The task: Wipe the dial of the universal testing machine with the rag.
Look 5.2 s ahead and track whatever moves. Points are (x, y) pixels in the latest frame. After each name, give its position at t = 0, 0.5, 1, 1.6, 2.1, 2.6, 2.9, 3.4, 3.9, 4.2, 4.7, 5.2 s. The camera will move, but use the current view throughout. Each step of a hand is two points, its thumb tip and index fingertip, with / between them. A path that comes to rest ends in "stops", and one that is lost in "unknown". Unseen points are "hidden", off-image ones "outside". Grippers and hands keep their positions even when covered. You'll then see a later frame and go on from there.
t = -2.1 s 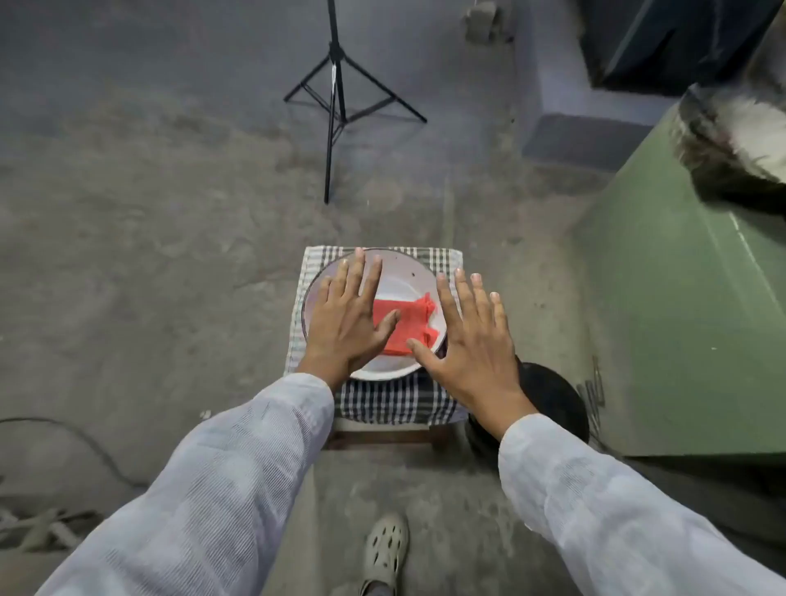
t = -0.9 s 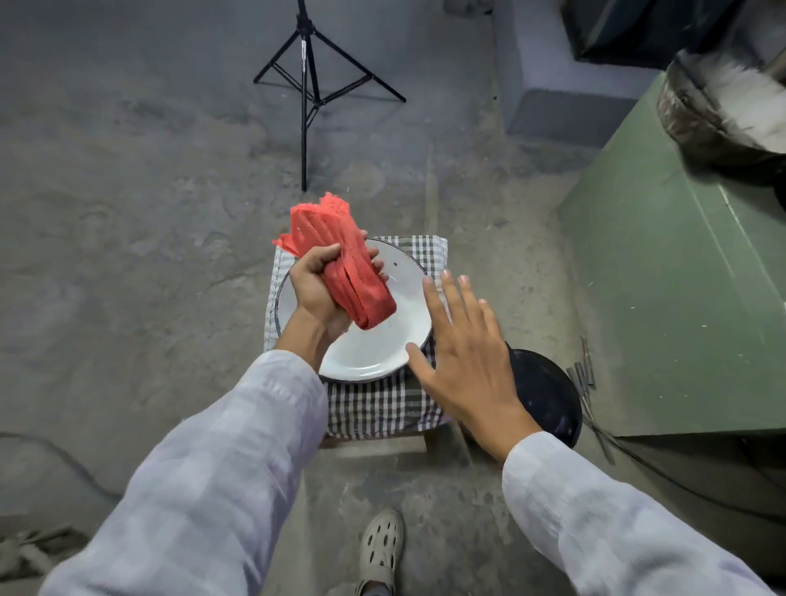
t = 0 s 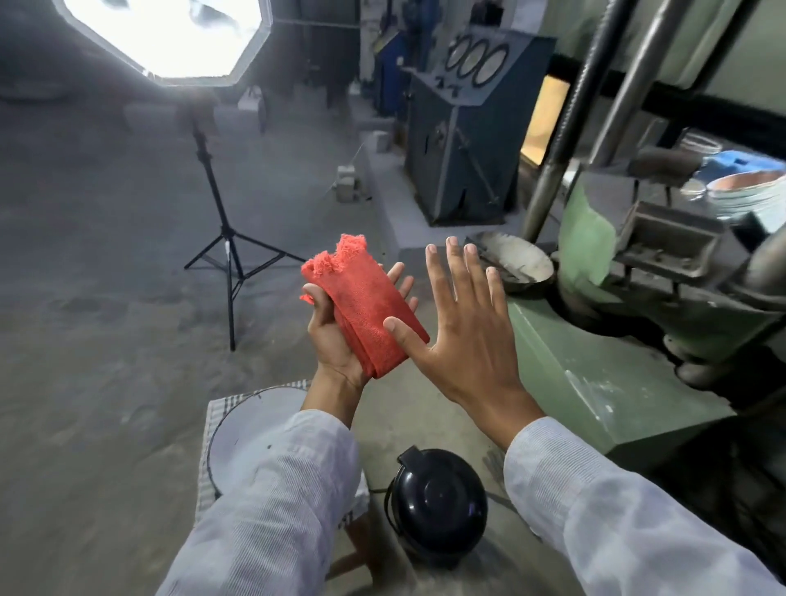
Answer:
red rag: (365, 307) outside hidden hidden hidden hidden hidden hidden hidden hidden hidden hidden
left hand: (324, 276)/(396, 269) (721, 196)/outside unknown
right hand: (397, 313)/(444, 241) outside unknown

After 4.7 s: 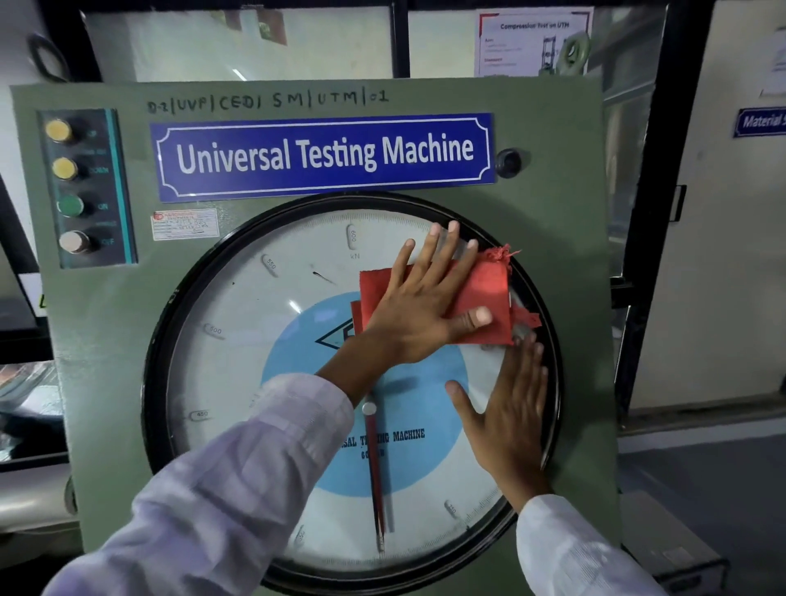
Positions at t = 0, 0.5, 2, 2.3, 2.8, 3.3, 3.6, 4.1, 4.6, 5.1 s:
red rag: (448, 301) (365, 264) (298, 273) (408, 263) (434, 275) (326, 262) (464, 273) (515, 311) (296, 235) (282, 229)
left hand: (486, 316)/(473, 243) (377, 263)/(336, 206) (285, 268)/(205, 235) (415, 254)/(363, 201) (425, 263)/(372, 211) (327, 254)/(265, 216) (473, 263)/(446, 205) (514, 291)/(517, 247) (254, 215)/(227, 173) (287, 206)/(261, 191)
right hand: (454, 380)/(524, 340) (446, 368)/(510, 322) (451, 373)/(516, 339) (452, 373)/(518, 343) (453, 375)/(518, 343) (453, 374)/(518, 343) (455, 376)/(518, 350) (452, 390)/(519, 369) (443, 358)/(495, 320) (443, 355)/(496, 319)

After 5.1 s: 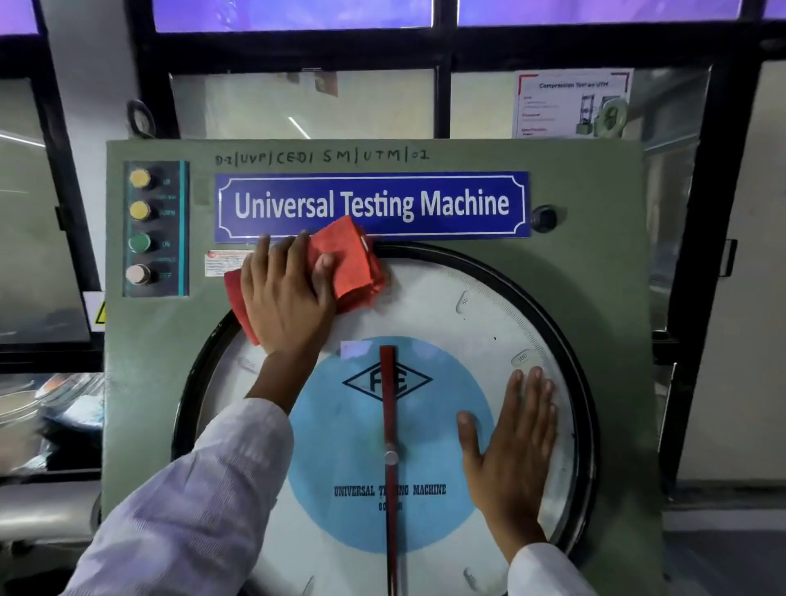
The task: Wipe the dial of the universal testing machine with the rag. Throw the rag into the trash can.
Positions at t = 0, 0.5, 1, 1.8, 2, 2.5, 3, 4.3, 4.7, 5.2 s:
red rag: (322, 273) (517, 306) (332, 273) (228, 370) (230, 372) (295, 373) (310, 380) hidden hidden hidden
left hand: (328, 252)/(305, 237) (548, 315)/(527, 288) (298, 273)/(278, 268) (202, 400)/(169, 384) (200, 406)/(165, 389) (306, 388)/(257, 349) (319, 413)/(285, 350) unknown
right hand: (470, 408)/(528, 375) (471, 410)/(527, 376) (471, 412)/(528, 377) (461, 415)/(509, 380) (437, 425)/(476, 382) (436, 424)/(475, 382) (418, 433)/(466, 382) unknown

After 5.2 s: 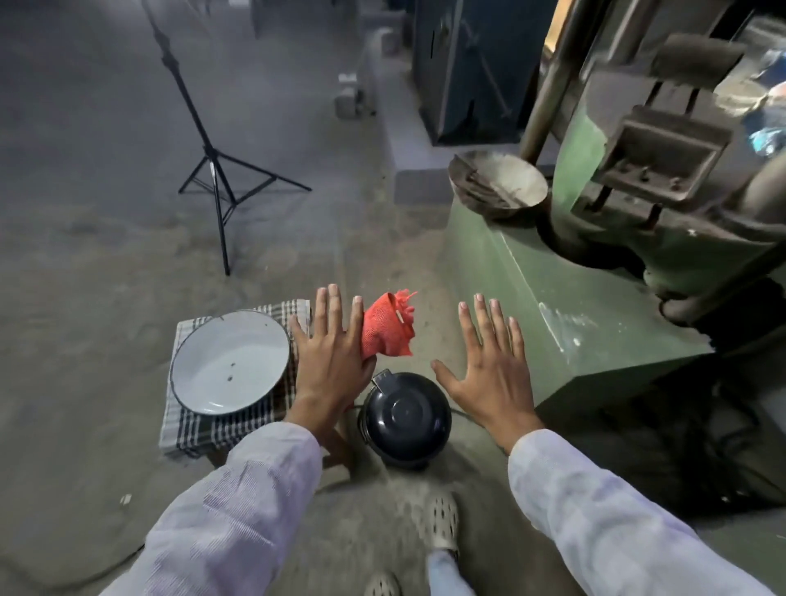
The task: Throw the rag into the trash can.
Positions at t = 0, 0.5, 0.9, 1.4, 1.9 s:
red rag: (381, 327) (390, 402) (411, 423) (417, 418) (420, 404)
left hand: (375, 353)/(354, 304) (386, 413)/(374, 385) (408, 432)/(397, 422) (415, 426)/(412, 406) (416, 416)/(410, 384)
right hand: (434, 359)/(466, 302) (432, 408)/(453, 366) (444, 397)/(456, 366) (450, 396)/(461, 368) (443, 399)/(459, 370)

